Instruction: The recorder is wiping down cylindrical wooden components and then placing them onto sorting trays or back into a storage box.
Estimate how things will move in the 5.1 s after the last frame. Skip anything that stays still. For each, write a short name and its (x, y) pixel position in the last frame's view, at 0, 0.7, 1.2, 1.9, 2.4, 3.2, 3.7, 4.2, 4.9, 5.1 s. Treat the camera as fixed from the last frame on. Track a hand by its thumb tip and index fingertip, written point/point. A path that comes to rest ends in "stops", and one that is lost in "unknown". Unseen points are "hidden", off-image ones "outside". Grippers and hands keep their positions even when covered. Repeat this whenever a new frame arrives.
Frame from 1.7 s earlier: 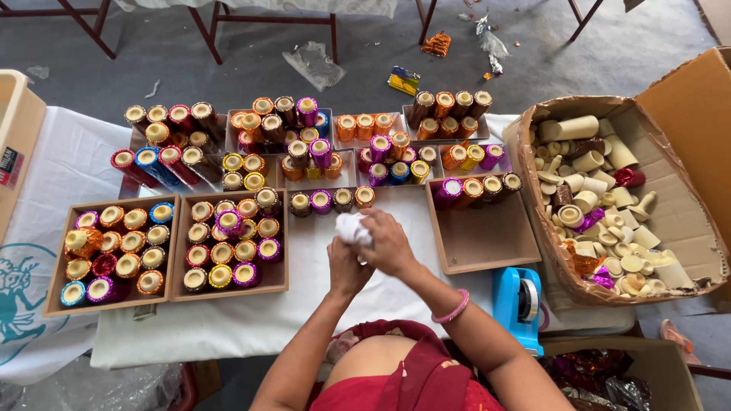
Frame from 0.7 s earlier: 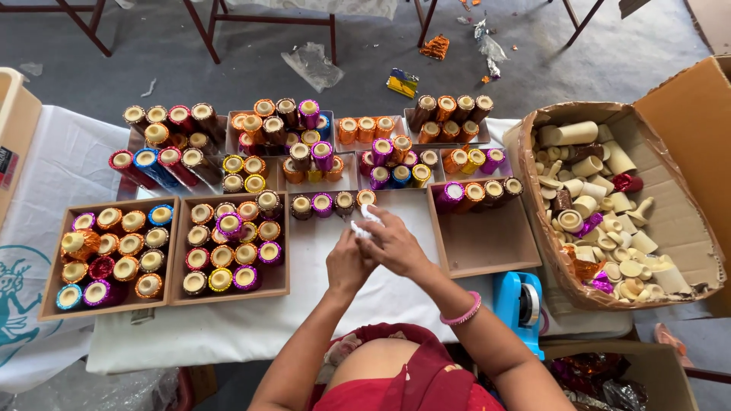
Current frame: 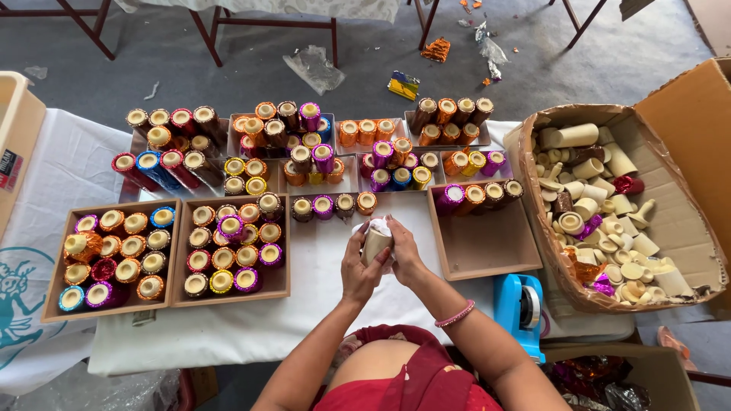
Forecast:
cream wooden cylinder: (375, 247) (373, 246) (366, 243) (362, 234) (369, 238) (373, 263) (376, 278) (369, 272) (362, 268) (359, 246)
white cloth: (382, 231) (388, 230) (381, 231) (348, 246) (352, 264) (354, 258) (394, 214) (358, 232) (372, 225) (341, 291)
left hand: (386, 250)/(368, 223) (383, 239)/(363, 222) (358, 227)/(355, 216) (336, 236)/(356, 232) (343, 229)/(365, 229) (363, 245)/(375, 245) (372, 254)/(379, 259) (358, 249)/(368, 244) (353, 245)/(362, 244) (343, 244)/(362, 250)
right hand: (391, 220)/(375, 222) (402, 219)/(395, 221) (379, 224)/(373, 210) (350, 265)/(349, 251) (345, 267)/(353, 266) (358, 262)/(361, 251) (419, 190)/(404, 189) (349, 232)/(361, 230) (364, 223)/(372, 215) (343, 281)/(342, 274)

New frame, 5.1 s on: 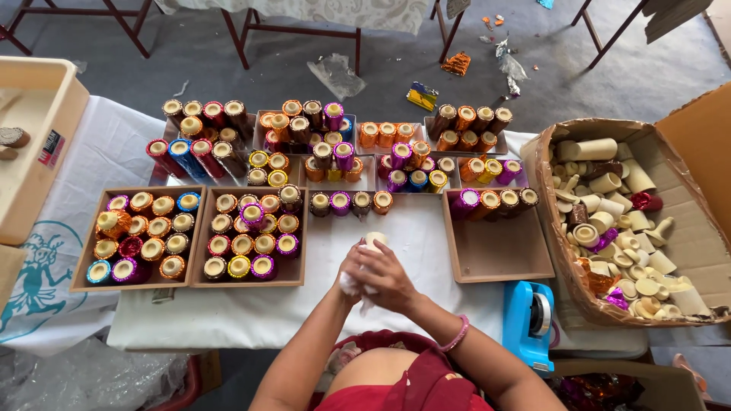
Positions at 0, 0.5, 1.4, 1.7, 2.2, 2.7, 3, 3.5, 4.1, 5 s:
cream wooden cylinder: (375, 243) (371, 263) (374, 259) (375, 257) (376, 271) (375, 276) (383, 250) (369, 253) (372, 245) (371, 264)
white cloth: (356, 283) (383, 228) (369, 265) (373, 264) (398, 228) (383, 244) (358, 280) (373, 253) (403, 248) (389, 249)
left hand: (359, 240)/(377, 247) (368, 236)/(374, 238) (367, 247)/(377, 243) (365, 243)/(378, 239) (374, 249)/(384, 253) (371, 249)/(384, 250) (368, 240)/(387, 245) (358, 241)/(363, 234) (364, 236)/(359, 228) (355, 242)/(360, 260)
right hand: (359, 274)/(359, 266) (379, 229)/(388, 224) (357, 265)/(364, 256) (377, 253)/(381, 252) (395, 232)/(397, 228) (380, 243)/(387, 235) (359, 291)/(360, 282) (378, 252)/(386, 241) (400, 250)/(394, 235) (386, 267)/(372, 258)

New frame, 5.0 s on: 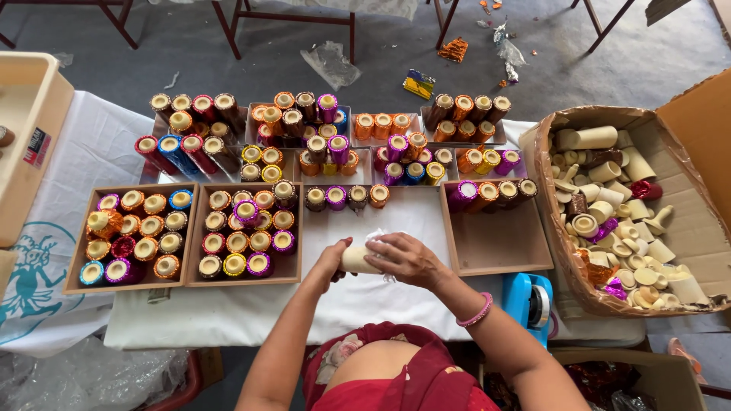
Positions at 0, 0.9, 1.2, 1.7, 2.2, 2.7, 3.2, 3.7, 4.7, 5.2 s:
cream wooden cylinder: (365, 259) (361, 230) (372, 244) (364, 243) (382, 237) (367, 252) (367, 242) (351, 251) (349, 251) (341, 250)
white cloth: (383, 245) (395, 240) (395, 244) (371, 268) (403, 235) (374, 250) (400, 240) (413, 230) stops
left hand: (349, 238)/(355, 255) (378, 242)/(358, 222) (386, 255)/(364, 231) (371, 237)/(359, 235) (386, 254)/(373, 239) (374, 257)/(365, 238) (368, 253)/(361, 239) (352, 264)/(340, 242) (350, 272)/(339, 244) (341, 277)/(330, 240)
right hand: (380, 263)/(365, 255) (401, 232)/(391, 226) (395, 236)/(388, 229) (363, 265)/(370, 220) (402, 226)/(395, 225) (376, 261)/(367, 230) (390, 243)/(376, 229) (459, 264)/(466, 221) (545, 391)/(562, 384) (551, 410)/outside

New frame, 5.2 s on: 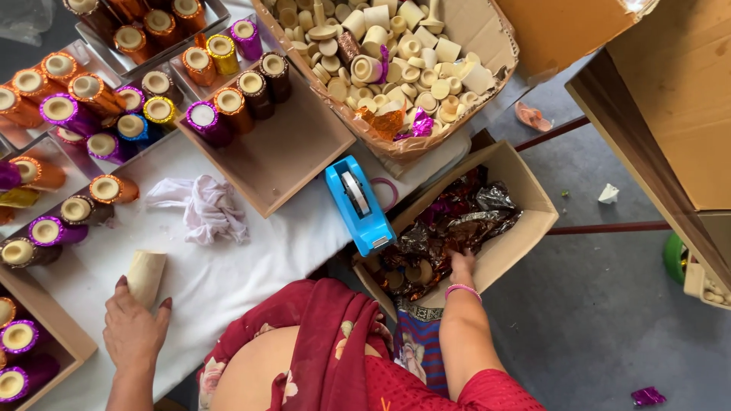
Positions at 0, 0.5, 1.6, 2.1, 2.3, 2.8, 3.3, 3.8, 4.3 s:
cream wooden cylinder: (144, 280) (142, 283) (124, 302) (155, 303) (169, 292) (137, 293) (147, 293) (169, 275) (186, 280)
brown and silver foil sheet: hidden hidden (211, 270) (189, 269) (202, 262) (131, 281) (152, 273) (163, 275) (145, 279)
left hand: (169, 304)/(118, 281) (167, 305)/(117, 283) (143, 314)/(106, 312) (128, 329)/(159, 296) (146, 315)/(168, 292) (148, 300)/(163, 292) (172, 310)/(164, 292) (180, 315)/(154, 294) (152, 333)/(130, 308)
right hand: (447, 248)/(460, 242) (455, 248)/(466, 245) (246, 270)/(221, 263) (162, 249)/(159, 273) (187, 218)/(189, 237) (166, 305)/(134, 286) (161, 308)/(137, 276) (164, 300)/(159, 265) (197, 287)/(191, 257)

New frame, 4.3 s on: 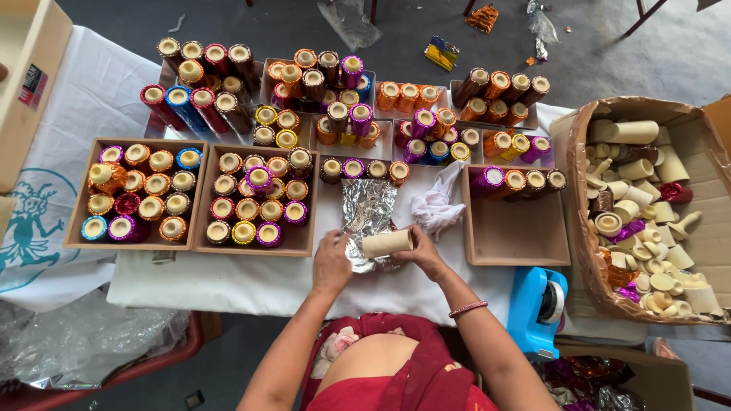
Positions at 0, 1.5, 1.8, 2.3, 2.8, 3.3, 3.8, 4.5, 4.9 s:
cream wooden cylinder: (387, 243) (378, 243) (373, 243) (379, 239) (381, 236) (368, 235) (372, 240) (374, 253) (379, 252)
left hand: (342, 258)/(349, 232) (370, 259)/(365, 232) (366, 256)/(363, 236) (368, 238)/(365, 229) (371, 227)/(362, 224) (349, 227)/(343, 213) (366, 248)/(370, 233) (365, 257)/(369, 246) (358, 254)/(368, 244)
right hand: (394, 253)/(399, 232) (386, 256)/(394, 223) (382, 282)/(385, 247) (391, 232)/(391, 225) (414, 224)/(412, 218) (380, 247)/(374, 223) (382, 253)/(370, 216) (378, 266)/(368, 225) (384, 224)/(388, 206)

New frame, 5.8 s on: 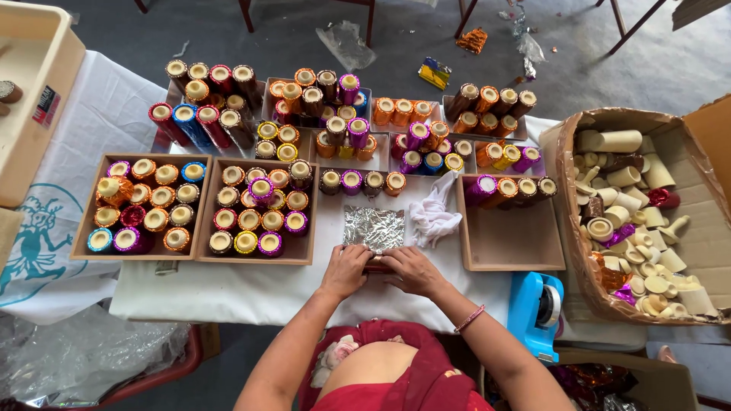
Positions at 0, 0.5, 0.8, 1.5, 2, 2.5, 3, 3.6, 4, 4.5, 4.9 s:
cream wooden cylinder: (376, 265) (374, 251) (375, 250) (376, 248) (376, 248) (381, 230) (382, 225) (386, 226) stops
brown and silver foil sheet: (373, 234) (370, 233) (371, 232) (376, 238) (376, 246) (381, 230) (382, 225) (386, 226) (385, 224) stops
left hand: (363, 275)/(371, 254) (365, 266)/(366, 241) (365, 264)/(366, 241) (368, 260)/(369, 234) (370, 257)/(371, 237) (369, 238)/(373, 223) (378, 225)/(378, 213) (374, 237)/(376, 223) (376, 236)/(377, 218) (370, 235)/(376, 221) (370, 233)/(373, 219)
right hand: (385, 282)/(382, 260) (387, 259)/(381, 242) (385, 263)/(382, 241) (384, 248)/(384, 240) (385, 264)/(382, 242) (385, 236)/(384, 215) (398, 231)/(386, 209) (394, 234)/(391, 220) (396, 232)/(393, 218) (545, 307)/(560, 294) (547, 342)/(549, 337)

